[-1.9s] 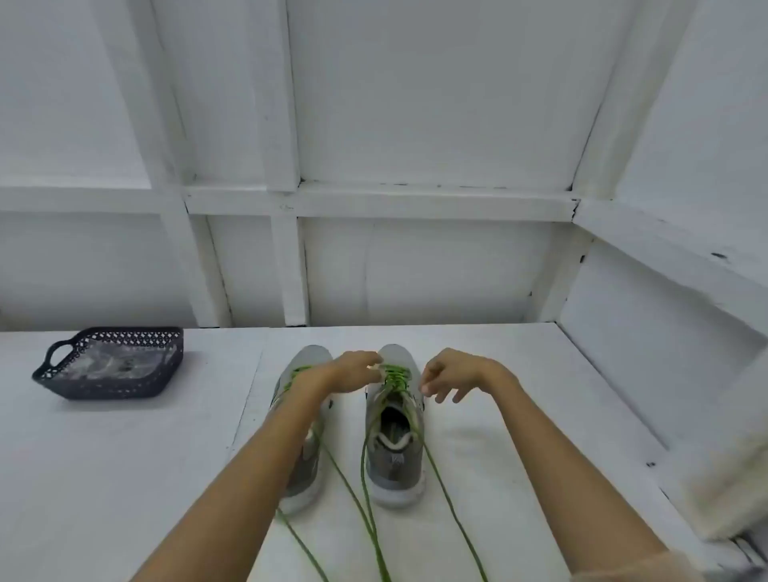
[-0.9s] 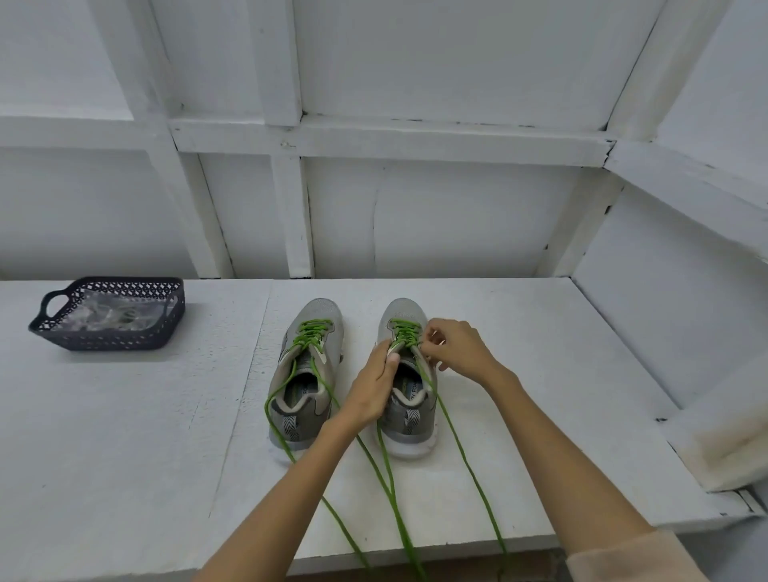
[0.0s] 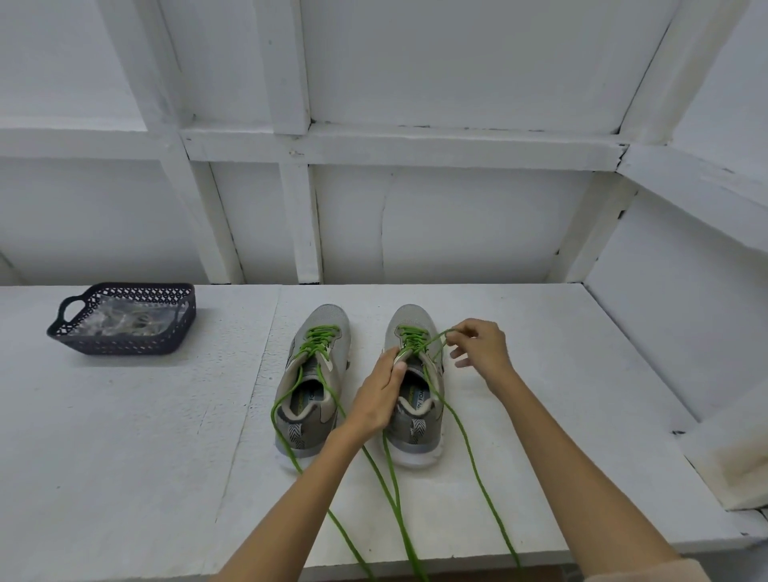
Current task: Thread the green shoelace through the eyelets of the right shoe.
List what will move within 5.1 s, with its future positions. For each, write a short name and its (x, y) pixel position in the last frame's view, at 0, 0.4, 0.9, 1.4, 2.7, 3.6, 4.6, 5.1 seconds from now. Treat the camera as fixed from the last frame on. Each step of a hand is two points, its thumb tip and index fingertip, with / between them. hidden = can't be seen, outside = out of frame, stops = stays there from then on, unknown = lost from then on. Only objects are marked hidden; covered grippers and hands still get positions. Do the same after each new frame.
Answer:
left hand: (403, 360)/(401, 345) (402, 361)/(403, 345) (406, 356)/(401, 345) (403, 356)/(400, 347) (403, 361)/(398, 351) (401, 352)/(399, 355) (401, 343)/(394, 357) (385, 328)/(383, 343)
right hand: (448, 335)/(446, 339) (447, 341)/(446, 342) (429, 359)/(432, 363) (429, 355)/(433, 361) (441, 341)/(444, 353) (418, 368)/(429, 360) stops

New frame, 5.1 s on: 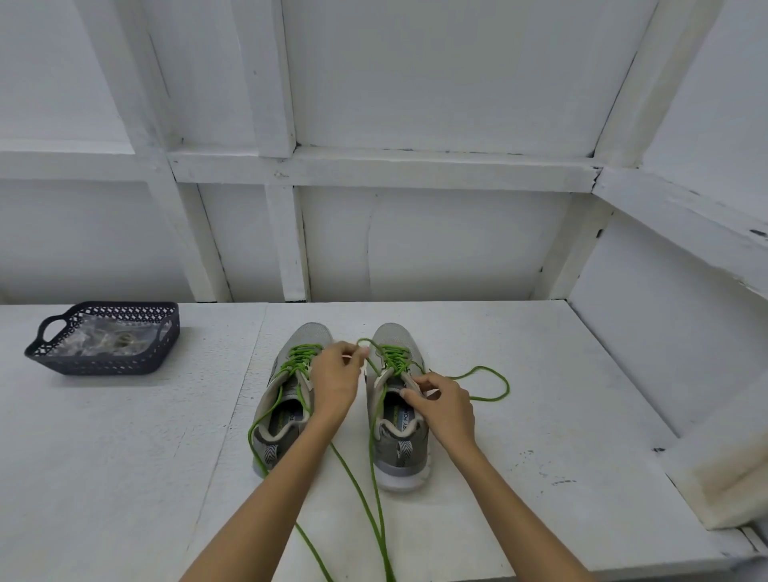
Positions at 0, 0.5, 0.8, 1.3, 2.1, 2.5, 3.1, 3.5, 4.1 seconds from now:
left hand: (367, 346)/(364, 361) (394, 362)/(372, 388) (367, 348)/(363, 365) (383, 358)/(368, 384) (366, 345)/(361, 364) (366, 345)/(360, 363) (381, 360)/(374, 375) (386, 359)/(373, 373) (387, 386)/(383, 380)
right hand: (402, 388)/(409, 380) (401, 387)/(409, 381) (401, 388)/(409, 382) (401, 388)/(411, 380) (400, 388)/(409, 382) (402, 388)/(409, 382) (402, 388)/(410, 382) (413, 369)/(413, 384) (407, 370)/(409, 371)

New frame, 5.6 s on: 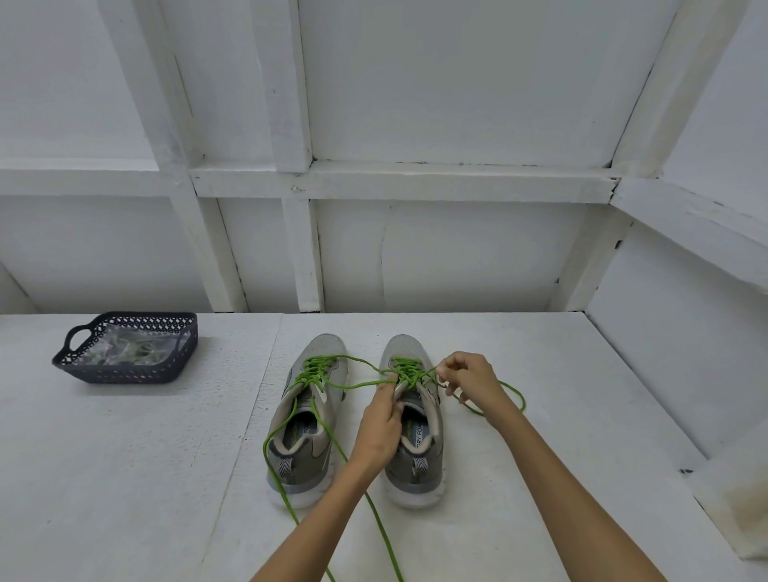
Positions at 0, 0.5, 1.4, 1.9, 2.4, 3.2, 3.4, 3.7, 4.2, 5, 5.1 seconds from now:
left hand: (398, 400)/(397, 372) (396, 401)/(397, 372) (396, 402)/(396, 373) (398, 401)/(394, 372) (398, 397)/(394, 373) (403, 392)/(397, 374) (395, 372)/(398, 387) (397, 374)/(394, 378) (395, 365)/(386, 373) (389, 358)/(384, 370) (387, 357)/(379, 373)
right hand: (437, 370)/(438, 374) (427, 377)/(431, 390) (418, 384)/(423, 392) (447, 369)/(447, 377) (425, 371)/(430, 384) (447, 374)/(447, 387) (435, 380)/(432, 395) (414, 391)/(419, 384) (415, 398)/(420, 383) stops

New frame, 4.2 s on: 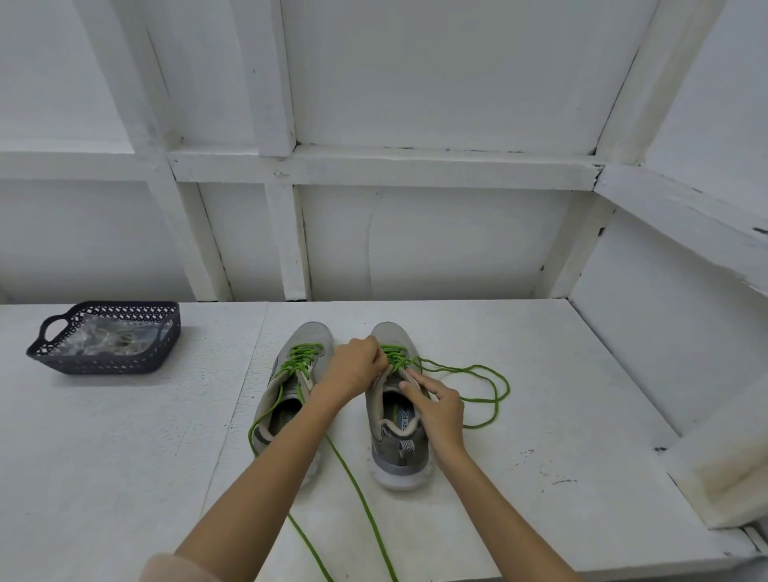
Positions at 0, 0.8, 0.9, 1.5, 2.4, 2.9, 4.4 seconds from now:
left hand: (381, 352)/(373, 359) (376, 344)/(370, 357) (373, 344)/(366, 360) (386, 354)/(378, 367) (388, 357)/(382, 373) (363, 341)/(363, 357) (382, 360)/(384, 370)

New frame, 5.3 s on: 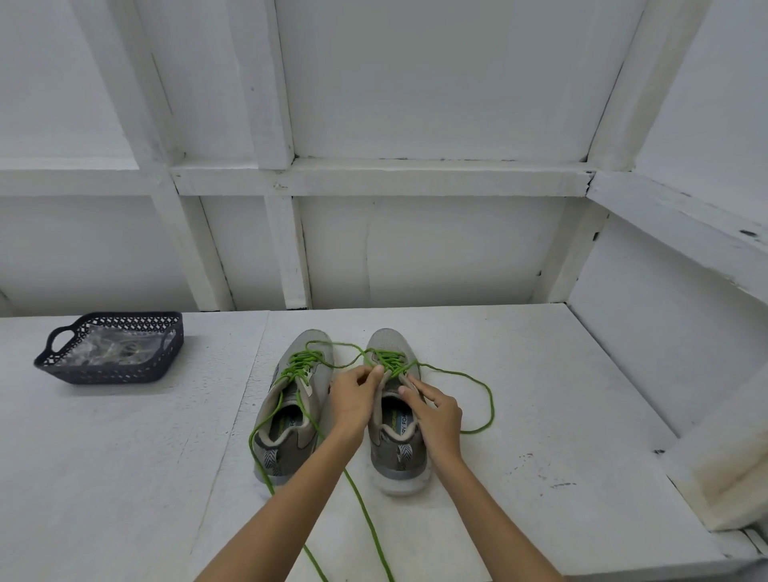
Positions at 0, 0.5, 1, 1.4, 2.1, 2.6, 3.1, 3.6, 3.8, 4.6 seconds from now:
left hand: (381, 364)/(384, 384) (357, 354)/(369, 362) (354, 371)/(346, 361) (387, 385)/(389, 383) (377, 382)/(383, 373) stops
right hand: (401, 388)/(405, 374) (401, 388)/(405, 374) (417, 372)/(404, 379) (402, 369)/(398, 368) (402, 361)/(404, 368) (404, 363)/(406, 370) (406, 362)/(408, 367) (400, 368)/(404, 375) (407, 359)/(408, 366) (399, 365)/(404, 376)

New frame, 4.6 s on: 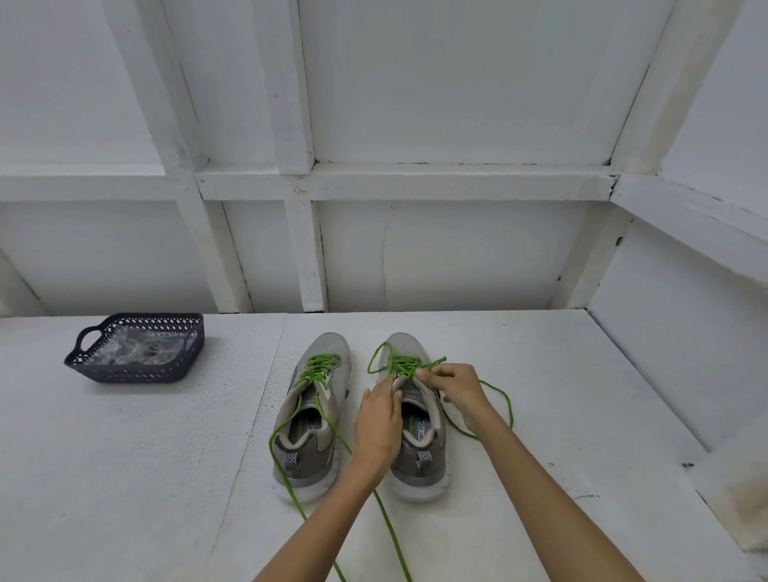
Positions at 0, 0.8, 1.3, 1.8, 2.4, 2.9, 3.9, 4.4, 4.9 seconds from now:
left hand: (395, 389)/(403, 380) (396, 388)/(404, 381) (396, 388)/(404, 380) (397, 388)/(404, 380) (396, 388)/(403, 380) (396, 387)/(405, 381) (396, 388)/(404, 380) (392, 370)/(396, 370) (396, 374)/(397, 373)
right hand: (417, 370)/(423, 381) (422, 365)/(428, 379) (454, 348)/(454, 360) (421, 375)/(421, 381) (439, 358)/(438, 369) (442, 355)/(441, 363) (442, 357)/(440, 370) (446, 367)/(456, 386) (417, 389)/(419, 373)

